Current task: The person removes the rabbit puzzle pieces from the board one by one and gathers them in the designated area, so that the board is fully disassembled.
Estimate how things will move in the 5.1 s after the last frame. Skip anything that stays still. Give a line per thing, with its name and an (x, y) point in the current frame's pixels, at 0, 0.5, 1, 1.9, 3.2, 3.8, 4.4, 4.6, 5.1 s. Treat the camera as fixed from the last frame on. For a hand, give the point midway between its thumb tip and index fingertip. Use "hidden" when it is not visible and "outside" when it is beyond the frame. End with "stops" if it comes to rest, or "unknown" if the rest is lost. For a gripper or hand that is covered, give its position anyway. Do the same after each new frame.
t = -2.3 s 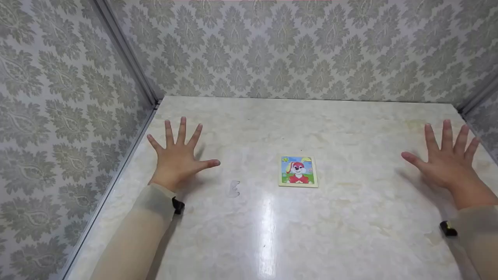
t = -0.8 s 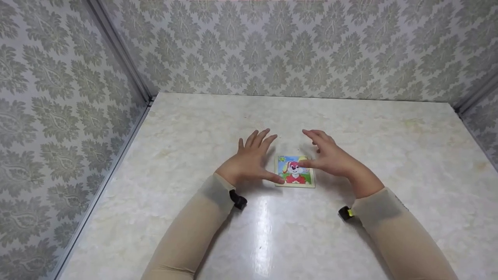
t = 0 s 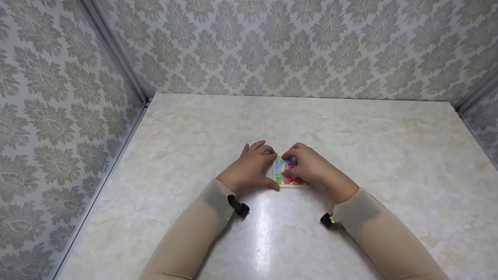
blue puzzle piece with green motif: (281, 161) (281, 161) (281, 161) (282, 159) (329, 136) stops
right hand: (277, 164) (278, 164) (279, 162) (279, 158) (327, 130) (297, 138) (282, 160) stops

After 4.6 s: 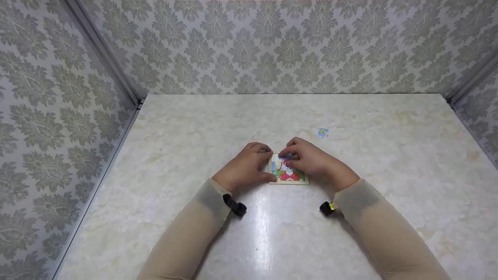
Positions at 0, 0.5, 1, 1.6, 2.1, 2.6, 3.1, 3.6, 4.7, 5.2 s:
blue puzzle piece with red rabbit head top: (286, 157) (287, 156) (286, 157) (315, 136) (337, 131) (341, 133) stops
right hand: (277, 159) (280, 156) (281, 155) (311, 136) (334, 131) (338, 132) (312, 135) (293, 152) stops

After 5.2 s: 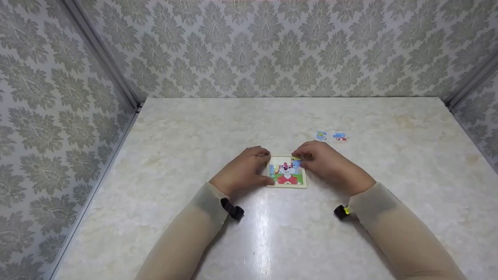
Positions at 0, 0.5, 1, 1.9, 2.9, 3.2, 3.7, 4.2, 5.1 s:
blue puzzle piece with yellow sun: (296, 162) (297, 161) (311, 146) (357, 137) stops
right hand: (291, 159) (291, 159) (308, 144) (354, 135) (294, 139) (277, 153) (275, 169) (276, 168) (275, 165)

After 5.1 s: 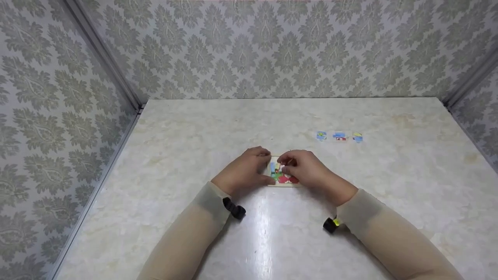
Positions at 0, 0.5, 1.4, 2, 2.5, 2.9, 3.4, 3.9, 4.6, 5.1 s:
puzzle piece with yellow rabbit ear: (275, 167) (302, 151) (320, 151) stops
puzzle piece with rabbit face: (287, 169) (287, 169) (287, 169) (287, 169) (287, 168) (288, 168) (287, 167) (290, 166) (331, 146) (344, 150)
right hand: (276, 164) (303, 149) (314, 146) (283, 161) (282, 168) (282, 168) (282, 167) (287, 162) (326, 146) (337, 147)

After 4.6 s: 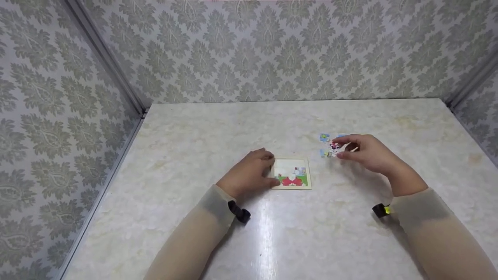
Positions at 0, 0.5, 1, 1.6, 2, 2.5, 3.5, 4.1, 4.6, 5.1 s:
puzzle piece with rabbit face: (335, 148) (348, 152) stops
pale blue, white and green puzzle piece: (300, 172) (300, 172) (300, 172) (300, 172) (300, 172) (300, 173) (305, 168) (343, 153) (364, 154) (367, 156)
right hand: (329, 148) (341, 149) (342, 149) (317, 155) (292, 167) (294, 171) (301, 164) (335, 152) (356, 151) (356, 152)

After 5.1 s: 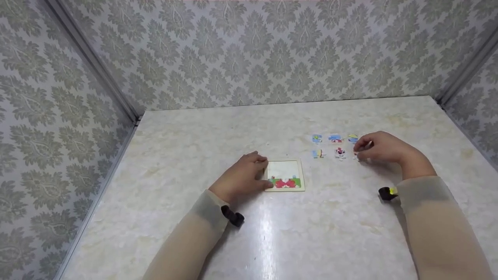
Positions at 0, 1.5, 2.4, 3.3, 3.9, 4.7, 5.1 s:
green and red corner puzzle piece: (274, 183) (274, 183) (274, 182) (286, 174) (319, 171) stops
right hand: (349, 151) (271, 175) (270, 179) (282, 172) (314, 169) (317, 168) (312, 165)

